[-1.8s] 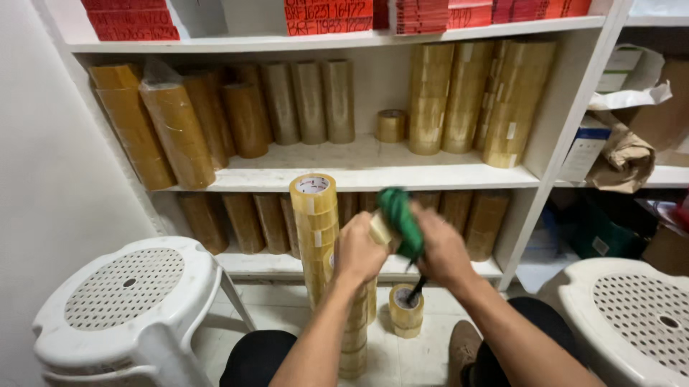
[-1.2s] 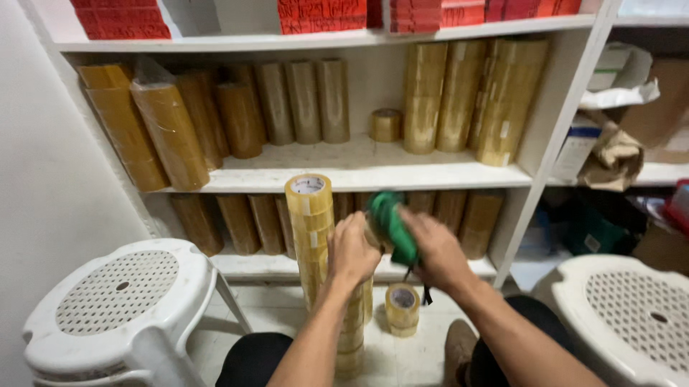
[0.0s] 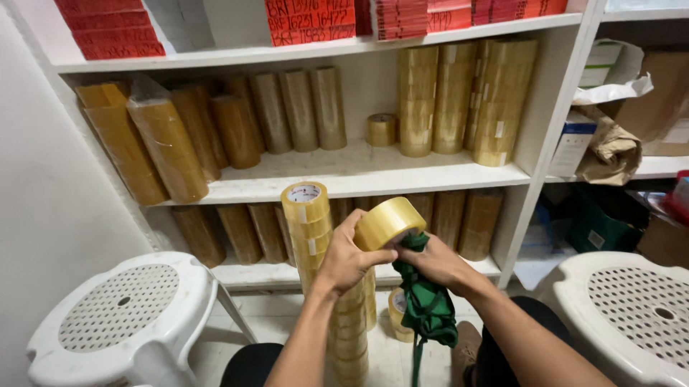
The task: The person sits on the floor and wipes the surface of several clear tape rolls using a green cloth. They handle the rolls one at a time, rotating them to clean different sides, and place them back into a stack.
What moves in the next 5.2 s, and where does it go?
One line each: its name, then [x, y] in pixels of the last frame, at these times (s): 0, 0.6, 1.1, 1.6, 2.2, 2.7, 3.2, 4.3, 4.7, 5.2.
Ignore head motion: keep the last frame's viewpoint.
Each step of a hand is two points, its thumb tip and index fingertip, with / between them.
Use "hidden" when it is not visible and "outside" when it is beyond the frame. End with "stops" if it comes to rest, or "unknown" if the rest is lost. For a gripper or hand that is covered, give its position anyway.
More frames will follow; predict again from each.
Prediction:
clear tape roll: [390, 225] [381, 235] [385, 232] [368, 239] [375, 236] [368, 241] [376, 237] [381, 232] [376, 236] [374, 241]
green cloth: [426, 296] [396, 224] [404, 225] [383, 235] [394, 230] [383, 237] [391, 229] [399, 225] [395, 227] [386, 235]
left hand: [397, 256]/[381, 228] [382, 261]/[371, 243] [384, 253]/[374, 236] [367, 254]/[362, 238] [376, 256]/[363, 241] [363, 252]/[361, 240] [377, 252]/[371, 236] [381, 257]/[372, 241] [380, 259]/[368, 242] [370, 257]/[369, 243]
right hand: [385, 254]/[389, 245] [415, 255]/[404, 203] [420, 251]/[409, 200] [407, 265]/[384, 216] [407, 256]/[396, 203] [405, 268]/[383, 215] [416, 255]/[393, 207] [412, 253]/[405, 198] [411, 256]/[397, 201] [405, 266]/[388, 215]

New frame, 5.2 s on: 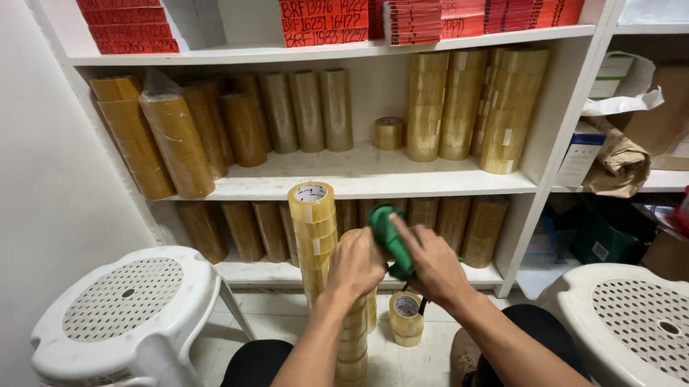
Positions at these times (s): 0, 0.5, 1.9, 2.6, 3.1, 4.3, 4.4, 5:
clear tape roll: [379, 246] [395, 248] [373, 244] [377, 242] [391, 241] [388, 238] [382, 240] [399, 237]
green cloth: [391, 241] [410, 234] [392, 232] [391, 233] [412, 229] [407, 229] [396, 236] [436, 281]
left hand: [374, 262]/[374, 248] [395, 269]/[385, 250] [374, 258]/[369, 243] [377, 256]/[376, 240] [391, 261]/[387, 239] [388, 255]/[382, 241] [388, 254]/[381, 241] [401, 262]/[389, 237]
right hand: [410, 272]/[394, 220] [422, 263]/[415, 205] [408, 261]/[383, 224] [414, 265]/[393, 213] [419, 257]/[410, 205] [417, 260]/[408, 205] [413, 265]/[395, 214] [404, 257]/[412, 210]

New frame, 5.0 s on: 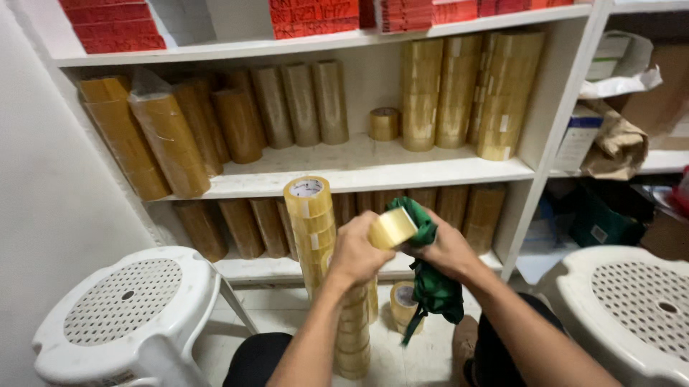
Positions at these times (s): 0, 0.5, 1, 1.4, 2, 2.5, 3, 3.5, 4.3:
clear tape roll: [392, 229] [401, 221] [394, 224] [388, 226] [380, 229] [371, 228] [387, 229] [389, 227] [393, 225]
green cloth: [431, 271] [434, 287] [373, 234] [380, 233] [400, 222] [389, 224] [405, 222] [383, 240] [431, 285]
left hand: [394, 253]/[382, 229] [401, 261]/[387, 226] [372, 246]/[365, 235] [373, 245]/[367, 232] [385, 244]/[375, 229] [374, 243]/[370, 231] [387, 251]/[379, 233] [375, 252]/[371, 234] [392, 252]/[386, 225]
right hand: [397, 249]/[404, 201] [398, 236]/[399, 236] [393, 263]/[371, 222] [399, 265]/[379, 218] [411, 251]/[394, 201] [402, 255]/[383, 206] [412, 251]/[400, 200] [401, 272]/[374, 220] [396, 235]/[395, 239]

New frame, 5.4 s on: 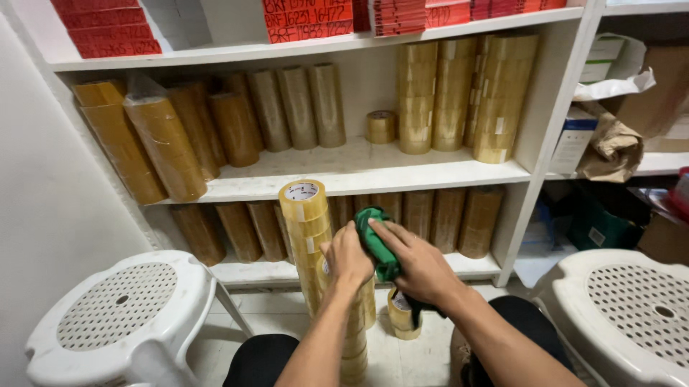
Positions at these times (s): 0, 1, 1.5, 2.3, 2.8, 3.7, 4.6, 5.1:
green cloth: [378, 243] [397, 234] [379, 246] [442, 291] [385, 239] [401, 236] [394, 238] [410, 225]
left hand: [368, 252]/[360, 232] [380, 251]/[371, 241] [371, 257]/[366, 244] [399, 260]/[384, 236] [377, 259]/[372, 244] [384, 259]/[375, 243] [380, 255]/[373, 240] [392, 255]/[384, 235]
right hand: [393, 274]/[369, 221] [411, 267]/[392, 210] [397, 277]/[370, 225] [398, 258]/[396, 242] [401, 264]/[386, 214] [412, 266]/[396, 208] [402, 259]/[391, 216] [417, 254]/[415, 194]

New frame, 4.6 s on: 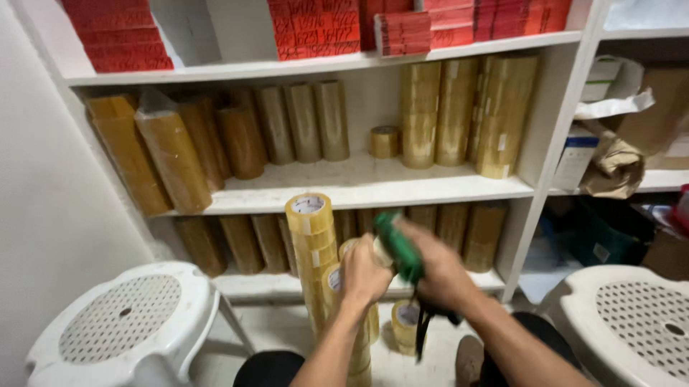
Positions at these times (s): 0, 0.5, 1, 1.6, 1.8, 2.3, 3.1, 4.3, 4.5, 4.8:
clear tape roll: [382, 253] [394, 242] [379, 250] [391, 247] [378, 254] [380, 252] [386, 248] [389, 243] stops
green cloth: [399, 249] [415, 236] [398, 248] [410, 241] [393, 252] [398, 252] [406, 240] [388, 252] [411, 237] [409, 238]
right hand: [407, 270]/[397, 227] [422, 265]/[420, 205] [415, 275]/[394, 221] [416, 269]/[413, 209] [410, 281]/[389, 225] [409, 279]/[393, 223] [412, 268]/[404, 215] [411, 280]/[381, 235] [421, 263]/[408, 210] [420, 263]/[406, 209]

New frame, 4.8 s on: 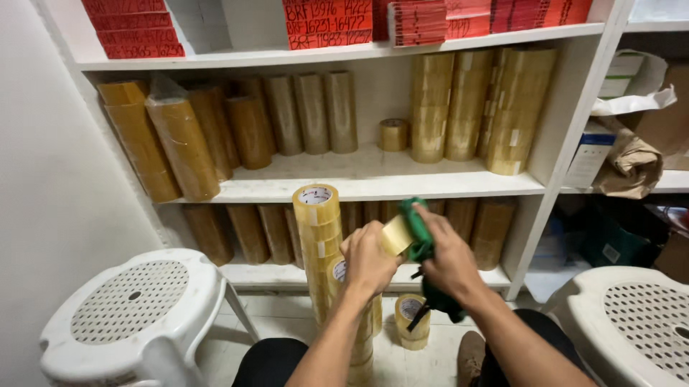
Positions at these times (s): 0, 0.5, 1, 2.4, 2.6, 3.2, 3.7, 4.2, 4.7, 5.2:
clear tape roll: [396, 235] [393, 239] [387, 245] hidden [396, 241] [392, 241] [393, 242] [390, 253] [411, 242] hidden
green cloth: [417, 232] [414, 235] [403, 243] [395, 247] [414, 236] [411, 237] [416, 238] [407, 251] [462, 311] [392, 251]
left hand: [396, 260]/[388, 239] [397, 263]/[386, 243] [387, 260]/[383, 243] [378, 255]/[374, 241] [395, 261]/[386, 246] [393, 260]/[383, 244] [396, 263]/[386, 244] [386, 260]/[388, 251] [433, 263]/[409, 238] [394, 258]/[382, 241]
right hand: [427, 258]/[415, 203] [427, 264]/[411, 209] [419, 272]/[398, 219] [410, 278]/[388, 223] [425, 263]/[414, 206] [420, 263]/[411, 208] [424, 267]/[414, 212] [418, 277]/[400, 224] [413, 263]/[417, 261] [410, 275]/[383, 231]

